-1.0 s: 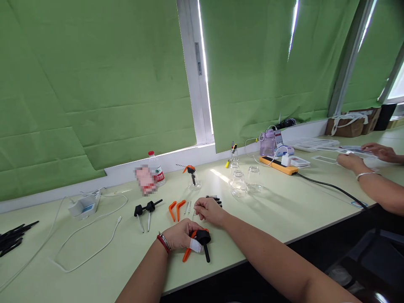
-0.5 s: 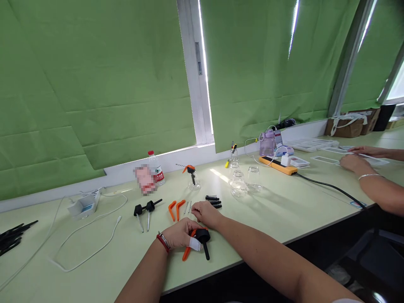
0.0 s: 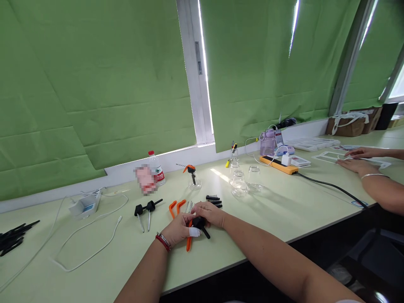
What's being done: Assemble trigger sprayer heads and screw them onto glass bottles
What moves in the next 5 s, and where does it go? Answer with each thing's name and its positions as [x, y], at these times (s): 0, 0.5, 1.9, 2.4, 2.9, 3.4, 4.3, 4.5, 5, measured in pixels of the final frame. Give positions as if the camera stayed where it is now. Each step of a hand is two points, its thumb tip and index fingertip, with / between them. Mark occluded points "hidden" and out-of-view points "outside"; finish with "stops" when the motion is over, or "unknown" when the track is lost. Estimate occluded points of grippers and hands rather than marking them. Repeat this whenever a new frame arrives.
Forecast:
black sprayer head with metal nozzle: [199, 222] [207, 197] [203, 202] stops
orange trigger lever: [189, 238] [162, 204] [166, 208] [166, 207] [169, 206] [169, 206] [168, 204] [168, 203] [172, 204]
left hand: [202, 232]/[204, 228] [167, 201]/[168, 202] [170, 212]/[168, 210] [169, 213]/[165, 204] [169, 207]/[163, 202] [167, 212]/[162, 207] [168, 214]/[172, 208] stops
right hand: [192, 209]/[192, 216] [201, 195]/[203, 195] [196, 204]/[199, 203] [196, 206]/[199, 205] stops

